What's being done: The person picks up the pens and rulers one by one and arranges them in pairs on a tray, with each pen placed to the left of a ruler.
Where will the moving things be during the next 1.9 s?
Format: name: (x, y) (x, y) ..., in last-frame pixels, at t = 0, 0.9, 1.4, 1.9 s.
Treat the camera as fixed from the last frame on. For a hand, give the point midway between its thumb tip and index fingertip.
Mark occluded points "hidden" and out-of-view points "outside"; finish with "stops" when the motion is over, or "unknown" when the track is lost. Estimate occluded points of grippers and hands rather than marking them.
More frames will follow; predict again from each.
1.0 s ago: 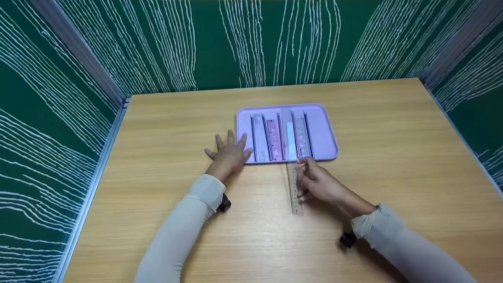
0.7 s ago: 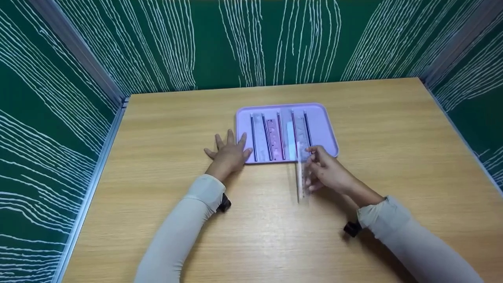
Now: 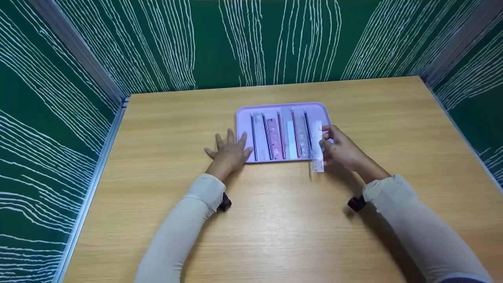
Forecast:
clear plastic ruler: (317, 147) (318, 133) stops
right hand: (330, 134) (331, 120) stops

